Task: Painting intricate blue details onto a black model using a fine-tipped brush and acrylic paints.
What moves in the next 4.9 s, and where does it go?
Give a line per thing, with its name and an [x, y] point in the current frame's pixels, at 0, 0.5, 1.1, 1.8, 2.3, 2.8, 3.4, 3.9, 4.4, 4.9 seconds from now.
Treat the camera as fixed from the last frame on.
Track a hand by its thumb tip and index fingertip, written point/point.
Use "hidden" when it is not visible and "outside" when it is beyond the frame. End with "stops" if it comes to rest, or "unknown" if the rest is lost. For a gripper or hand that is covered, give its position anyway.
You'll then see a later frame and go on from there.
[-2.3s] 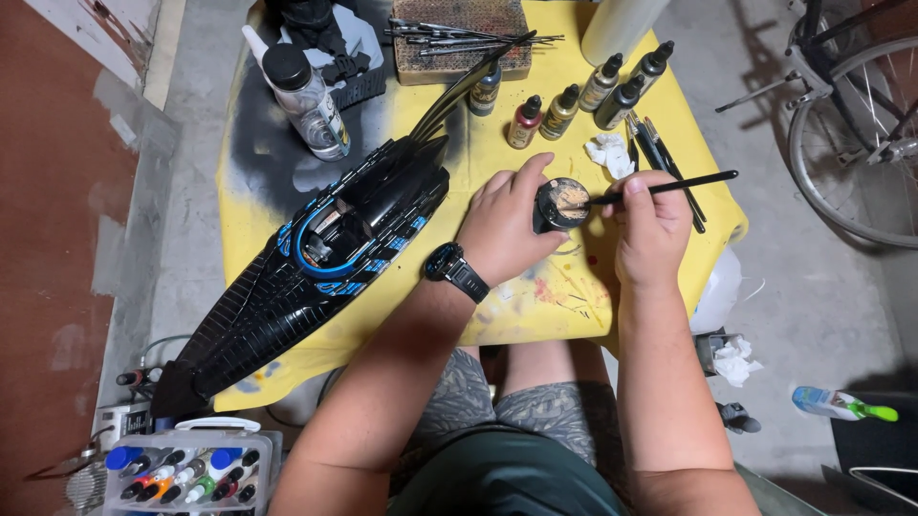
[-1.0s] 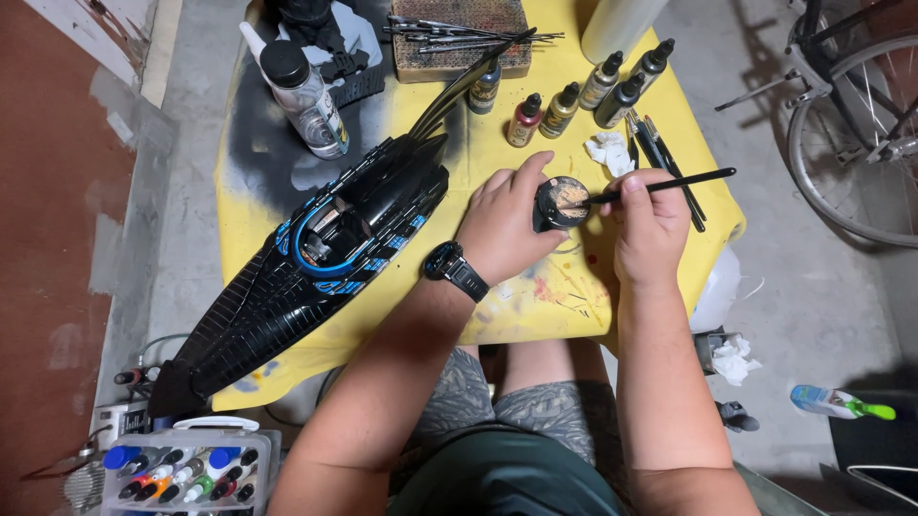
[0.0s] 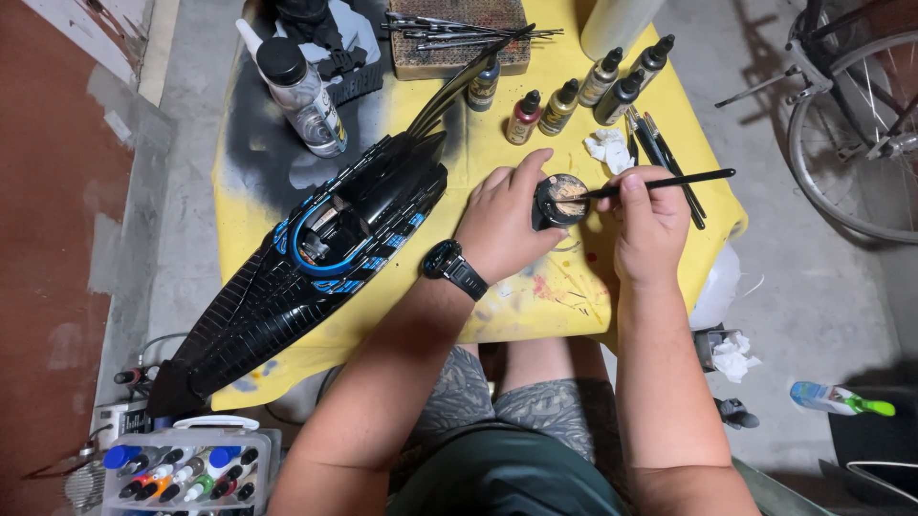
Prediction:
black fine-tipped paintbrush: [648, 186] [653, 187] [653, 186] [653, 188] [650, 186] [645, 188] [660, 190] [666, 199] [654, 249] [654, 250]
right hand: [631, 177]/[617, 184] [631, 177]/[617, 184] [630, 175]/[616, 183] [634, 175]/[621, 183] [630, 176]/[617, 184] [629, 176]/[615, 184] [641, 179]/[628, 182] [651, 192]/[639, 184] [616, 234]/[621, 231] [613, 236]/[616, 235]

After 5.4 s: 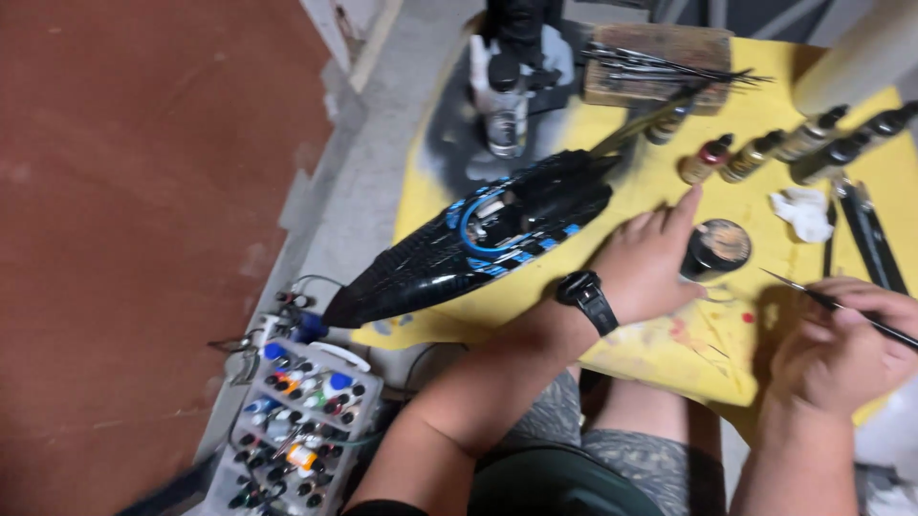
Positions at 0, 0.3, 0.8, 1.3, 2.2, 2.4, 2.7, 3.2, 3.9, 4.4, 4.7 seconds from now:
black fine-tipped paintbrush: [843, 308] [820, 290] [860, 302] [894, 319] [802, 305] [799, 303] [818, 308] [853, 315] [829, 495] [692, 481] [721, 482]
black model vehicle with blue details and long fin: [485, 236] [485, 236] [480, 231] [480, 231] [487, 237] [487, 236] [483, 237] [484, 241] [498, 263] [499, 275] [523, 279]
left hand: [700, 294]/[694, 192] [568, 317]/[550, 316] [401, 257]/[395, 250] [426, 279]/[420, 249] [440, 297]/[425, 259] [442, 301]/[426, 261] [439, 297]/[419, 256] [430, 293]/[416, 258] [520, 428]/[489, 330] [592, 506]/[540, 362] outside/[592, 384]
right hand: [833, 316]/[840, 309] [846, 307]/[825, 302] [852, 303]/[860, 294] [853, 303]/[865, 295] [769, 284]/[776, 279] [763, 282]/[769, 276] [775, 284]/[779, 279] [802, 290]/[809, 279] [797, 445]/[798, 422] [627, 457]/[673, 421] [656, 458]/[697, 423]

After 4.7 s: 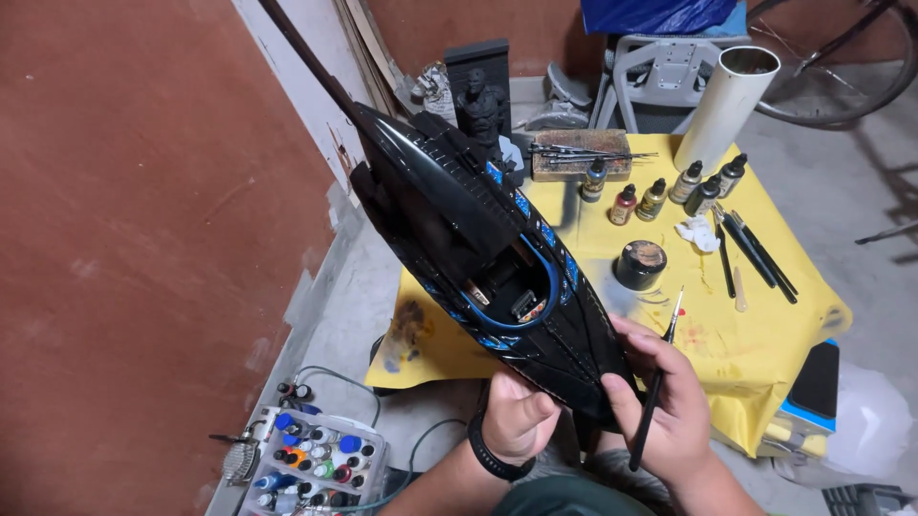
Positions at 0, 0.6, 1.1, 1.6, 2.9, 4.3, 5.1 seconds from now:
black fine-tipped paintbrush: [657, 381] [697, 394] [659, 414] [648, 428] [676, 404] stops
black model vehicle with blue details and long fin: [502, 280] [487, 314] [498, 334] [492, 339] [502, 339] stops
left hand: [552, 396]/[555, 321] [563, 409]/[575, 322] [577, 419]/[604, 351] [582, 410]/[590, 339] [595, 417]/[607, 347] stops
right hand: [613, 380]/[631, 342] [643, 406]/[651, 364] [636, 404]/[635, 376] [596, 389]/[601, 371] [606, 365]/[611, 358] stops

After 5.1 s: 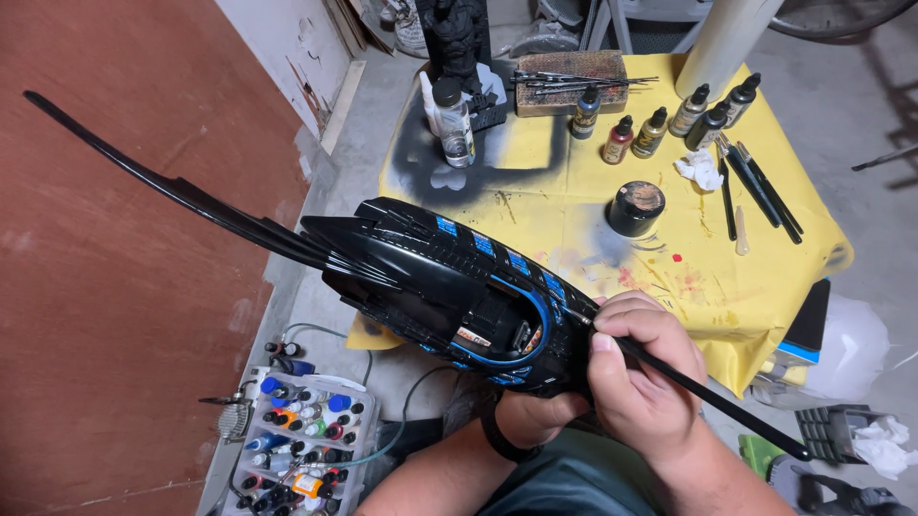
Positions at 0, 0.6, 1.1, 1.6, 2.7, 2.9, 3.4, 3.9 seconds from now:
black fine-tipped paintbrush: [677, 377] [677, 375] [677, 375] [679, 376] [683, 380] [686, 380] [693, 382] [735, 373]
right hand: [600, 335]/[605, 329] [599, 334]/[605, 328] [600, 334]/[605, 328] [600, 333]/[605, 327] [605, 336]/[610, 331] [605, 337]/[611, 331] [611, 338]/[615, 333] [646, 341]/[653, 334]

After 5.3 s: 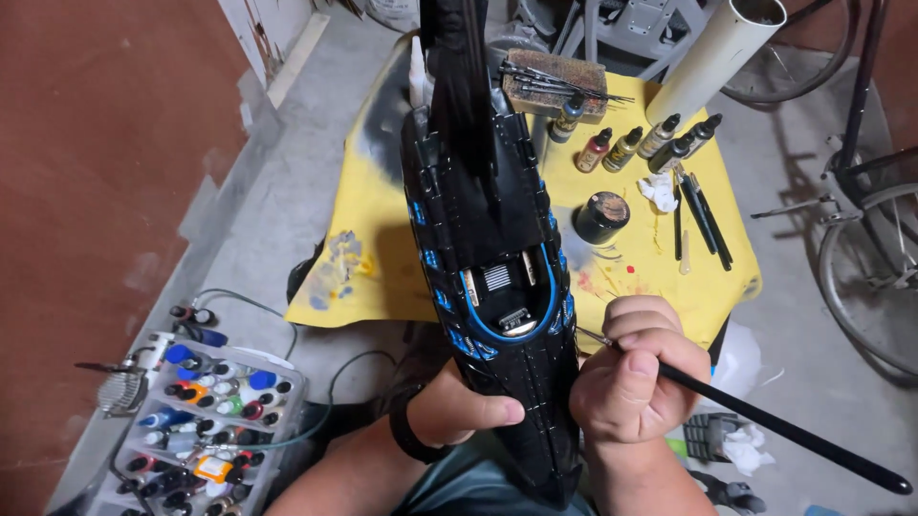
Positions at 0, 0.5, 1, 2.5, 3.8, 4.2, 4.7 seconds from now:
black fine-tipped paintbrush: [734, 407] [713, 382] [706, 375] [701, 375] stops
right hand: [646, 352]/[635, 349] [624, 334]/[615, 333] [614, 330]/[609, 328] stops

